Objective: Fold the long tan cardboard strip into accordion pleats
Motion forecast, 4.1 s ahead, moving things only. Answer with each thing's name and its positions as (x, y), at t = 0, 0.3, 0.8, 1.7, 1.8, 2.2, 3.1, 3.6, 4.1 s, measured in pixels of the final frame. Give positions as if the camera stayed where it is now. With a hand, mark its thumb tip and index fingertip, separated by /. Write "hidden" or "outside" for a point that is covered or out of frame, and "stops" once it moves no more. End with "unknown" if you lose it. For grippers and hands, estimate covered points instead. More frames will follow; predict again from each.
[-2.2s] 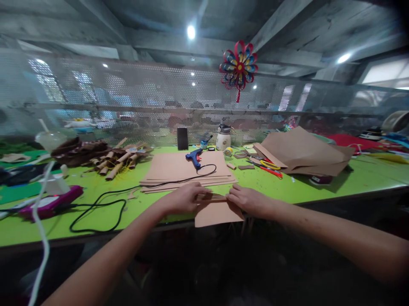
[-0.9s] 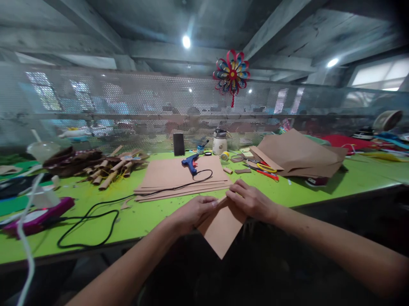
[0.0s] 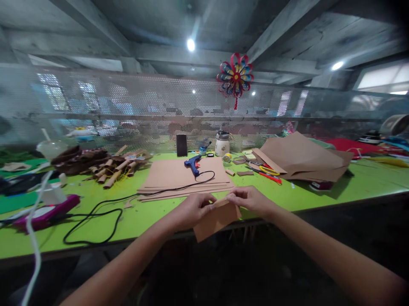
tan pleated cardboard strip: (217, 218) (222, 219) (223, 219) (214, 220) (215, 219) (221, 226) (222, 219) (222, 213) (221, 202)
left hand: (217, 207)/(219, 208) (217, 211)/(222, 209) (216, 211)/(220, 213) (205, 209)/(203, 214) (208, 209)/(205, 214) (212, 214)/(214, 214) (205, 214)/(207, 213) (205, 209)/(204, 211) (209, 198)/(208, 200)
right hand: (229, 199)/(228, 202) (231, 202)/(231, 204) (226, 207)/(225, 210) (220, 208)/(221, 212) (218, 206)/(222, 212) (222, 212)/(226, 215) (225, 203)/(229, 207) (227, 198)/(230, 203) (229, 190)/(229, 195)

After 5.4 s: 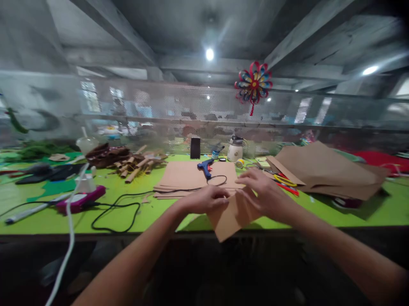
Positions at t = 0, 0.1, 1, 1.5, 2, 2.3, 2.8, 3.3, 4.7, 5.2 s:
tan pleated cardboard strip: (233, 213) (234, 224) (227, 224) (226, 225) (226, 226) (226, 226) (226, 224) (227, 223) (226, 222) (230, 230)
left hand: (231, 204)/(230, 208) (229, 209)/(230, 212) (222, 210)/(224, 212) (224, 211)/(222, 213) (224, 211)/(220, 213) (224, 211)/(220, 213) (223, 211)/(220, 214) (221, 212)/(221, 216) (215, 217)/(216, 221) (226, 218)/(222, 221)
right hand: (240, 195)/(236, 194) (240, 199)/(240, 205) (232, 212)/(231, 213) (226, 214)/(229, 214) (226, 214)/(230, 214) (227, 213)/(230, 216) (230, 215)/(232, 215) (235, 214)/(231, 216) (248, 222)/(233, 218) (236, 218)/(236, 222)

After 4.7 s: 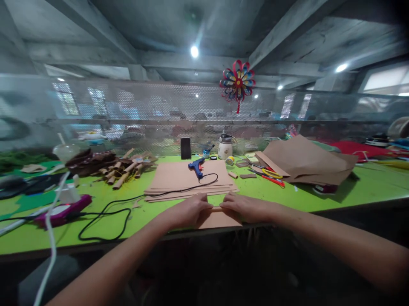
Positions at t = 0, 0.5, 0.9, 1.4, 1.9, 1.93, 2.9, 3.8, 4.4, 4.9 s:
left hand: (207, 214)/(208, 218) (218, 213)/(214, 217) (216, 212)/(213, 215) (215, 207)/(212, 211) (210, 212)/(211, 217) (209, 212)/(211, 217) (212, 211)/(212, 213) (225, 203)/(219, 210) (219, 207)/(212, 215) (218, 205)/(220, 210)
right hand: (238, 215)/(225, 213) (227, 212)/(228, 216) (223, 210)/(226, 214) (232, 212)/(229, 213) (236, 213)/(229, 212) (236, 213)/(228, 212) (223, 210)/(225, 212) (227, 206)/(227, 206) (230, 202)/(230, 204) (231, 197)/(226, 194)

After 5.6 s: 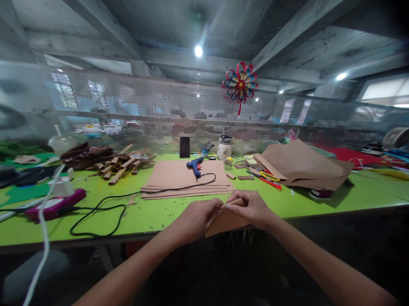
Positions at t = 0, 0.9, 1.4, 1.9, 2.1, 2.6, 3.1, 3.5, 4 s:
tan pleated cardboard strip: (226, 221) (219, 219) (218, 219) (218, 217) (218, 215) (221, 212) (219, 209) (221, 216) (215, 217)
left hand: (220, 212)/(223, 211) (215, 209)/(218, 210) (203, 214)/(201, 219) (205, 211)/(207, 213) (215, 211)/(218, 213) (216, 215)/(224, 208) (221, 211)/(227, 213) (213, 199)/(212, 199) (208, 209)/(209, 210)
right hand: (226, 208)/(229, 207) (221, 203)/(221, 204) (225, 201)/(225, 203) (224, 195)/(226, 203) (223, 189)/(227, 199) (224, 212)/(214, 213) (224, 205)/(222, 201) (218, 213)/(220, 208) (220, 210)/(217, 210)

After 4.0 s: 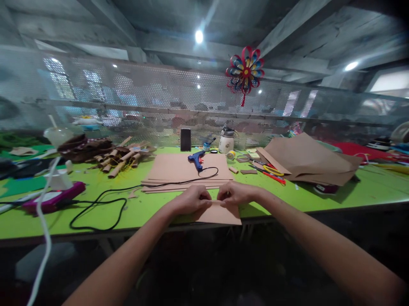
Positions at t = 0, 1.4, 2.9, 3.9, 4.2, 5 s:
left hand: (211, 203)/(212, 204) (213, 204)/(212, 207) (212, 205)/(210, 208) (206, 204)/(206, 207) (206, 203)/(204, 207) (199, 211)/(202, 213)
right hand: (223, 205)/(219, 204) (221, 205)/(221, 206) (215, 206)/(218, 205) (227, 206)/(229, 206) (226, 205)/(228, 206) (240, 209)/(232, 211)

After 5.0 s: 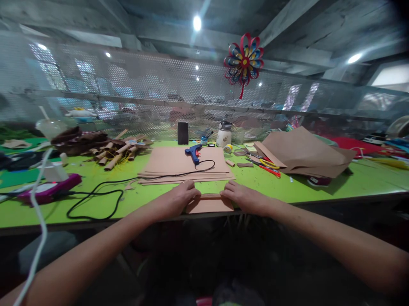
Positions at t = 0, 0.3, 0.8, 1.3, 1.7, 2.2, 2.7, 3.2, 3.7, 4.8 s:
tan pleated cardboard strip: (210, 202) (212, 203) (213, 204) (212, 205) (214, 204) (211, 190) (211, 192) (211, 191) (212, 200) (209, 174)
left hand: (194, 202)/(197, 204) (195, 203)/(202, 203) (206, 199)/(199, 204) (208, 190)/(201, 197) (209, 196)/(202, 200) (210, 190)/(205, 193) (207, 190)/(204, 195) (206, 189)/(203, 194) (201, 194)/(204, 195) (217, 180)/(215, 189)
right hand: (234, 201)/(226, 202) (228, 203)/(227, 205) (228, 206)/(224, 205) (231, 212)/(220, 203) (232, 207)/(225, 205) (215, 190)/(213, 191) (215, 191)/(219, 195) (217, 191)/(220, 191) (226, 193)/(222, 194) (209, 201)/(205, 199)

